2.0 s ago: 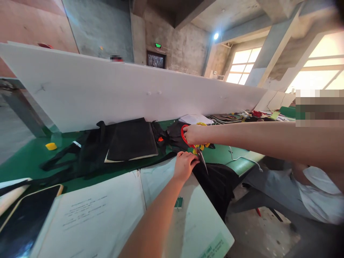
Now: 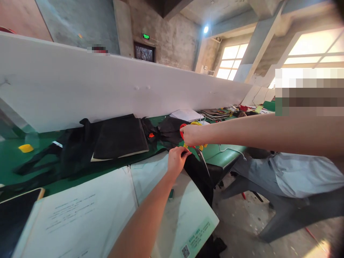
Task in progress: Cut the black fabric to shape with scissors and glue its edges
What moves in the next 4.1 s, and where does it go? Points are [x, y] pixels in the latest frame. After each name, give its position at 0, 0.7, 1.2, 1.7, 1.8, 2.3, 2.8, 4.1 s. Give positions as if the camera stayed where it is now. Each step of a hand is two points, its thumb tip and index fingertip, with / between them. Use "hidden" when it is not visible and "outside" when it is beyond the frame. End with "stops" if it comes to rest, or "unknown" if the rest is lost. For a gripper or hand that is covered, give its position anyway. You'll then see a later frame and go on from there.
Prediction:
red and yellow handled scissors: [197, 148] [206, 141] [228, 131] [211, 162] [210, 160] [220, 132] [206, 136] [189, 135]
large black fabric piece: [201, 179] [207, 178] [205, 177] [203, 179] [204, 180] [212, 174] [209, 173] [207, 171]
left hand: [191, 153]/[190, 153] [193, 159]/[191, 157] [188, 163]/[187, 163] [188, 163]/[186, 163] [188, 162]/[186, 162] [185, 157]/[189, 150] [176, 146]/[176, 146] [181, 149]/[182, 150]
right hand: [187, 148]/[190, 145] [202, 135]/[209, 136] [231, 136]/[234, 135] [210, 165]/[214, 165] [210, 165]/[212, 163] [221, 136]/[223, 134] [210, 140]/[210, 138] [177, 121]/[185, 124]

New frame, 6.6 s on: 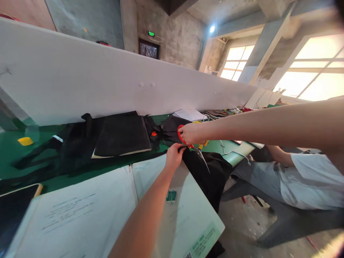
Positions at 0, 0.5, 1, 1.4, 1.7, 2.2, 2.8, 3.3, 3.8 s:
red and yellow handled scissors: [195, 147] [198, 150] [216, 160] [231, 169] [220, 170] [220, 136] [216, 140] [219, 153] [223, 155]
large black fabric piece: [210, 176] [210, 176] [211, 179] [213, 185] [211, 186] [220, 179] [216, 177] [219, 185] [217, 186]
left hand: [185, 148]/[186, 147] [184, 148]/[185, 147] [182, 153]/[183, 153] [183, 159]/[189, 158] [184, 160]/[192, 158] [202, 159]/[200, 154] [197, 157]/[196, 160] [197, 160]/[197, 163] [201, 162]/[199, 167]

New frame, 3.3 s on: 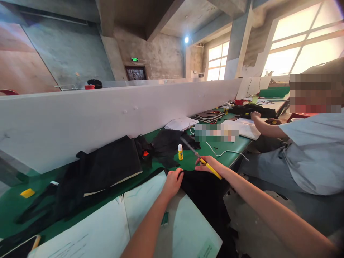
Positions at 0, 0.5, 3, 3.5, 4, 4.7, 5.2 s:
red and yellow handled scissors: [202, 161] [209, 161] hidden [186, 163] [188, 164] [195, 165] [217, 179]
large black fabric piece: [207, 195] [208, 196] [197, 193] [196, 193] [198, 191] [198, 196] [203, 196]
right hand: [197, 169]/[198, 165] [204, 168]/[208, 167] unknown

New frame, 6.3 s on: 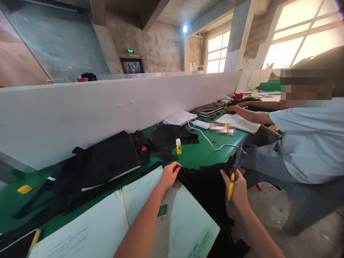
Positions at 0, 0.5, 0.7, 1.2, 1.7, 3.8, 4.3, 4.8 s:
red and yellow handled scissors: [233, 174] [214, 145] [219, 148] [221, 165] [220, 163] hidden hidden [212, 144]
large black fabric piece: [207, 193] [207, 184] [208, 187] [208, 193] [207, 192] [201, 186] stops
left hand: [179, 167]/[182, 168] [180, 169]/[183, 172] [187, 170]/[182, 172] [189, 171]/[182, 179] [190, 172]/[183, 179] [186, 173]/[185, 174] stops
right hand: [220, 171]/[227, 173] [209, 147]/[211, 147] [209, 153]/[210, 156] [212, 169]/[213, 170] [212, 167]/[213, 164] unknown

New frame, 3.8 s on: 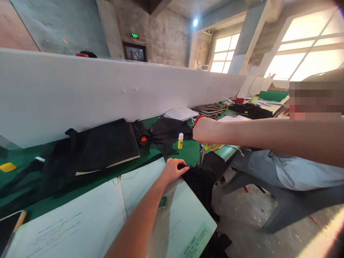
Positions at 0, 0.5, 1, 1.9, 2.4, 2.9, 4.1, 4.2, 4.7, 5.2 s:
red and yellow handled scissors: hidden hidden [219, 142] [224, 147] [226, 150] hidden [225, 165] [222, 166] [219, 166] [212, 152]

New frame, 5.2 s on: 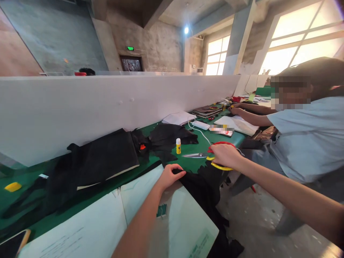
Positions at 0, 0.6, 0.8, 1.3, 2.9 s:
red and yellow handled scissors: [209, 156] [196, 151] stops
large black fabric piece: [204, 191] [206, 191] [205, 193] [205, 195] [230, 206]
right hand: [215, 158]/[214, 153] [199, 162]/[192, 156] [201, 177]/[199, 176] [201, 172]/[204, 177] [275, 195]/[275, 197]

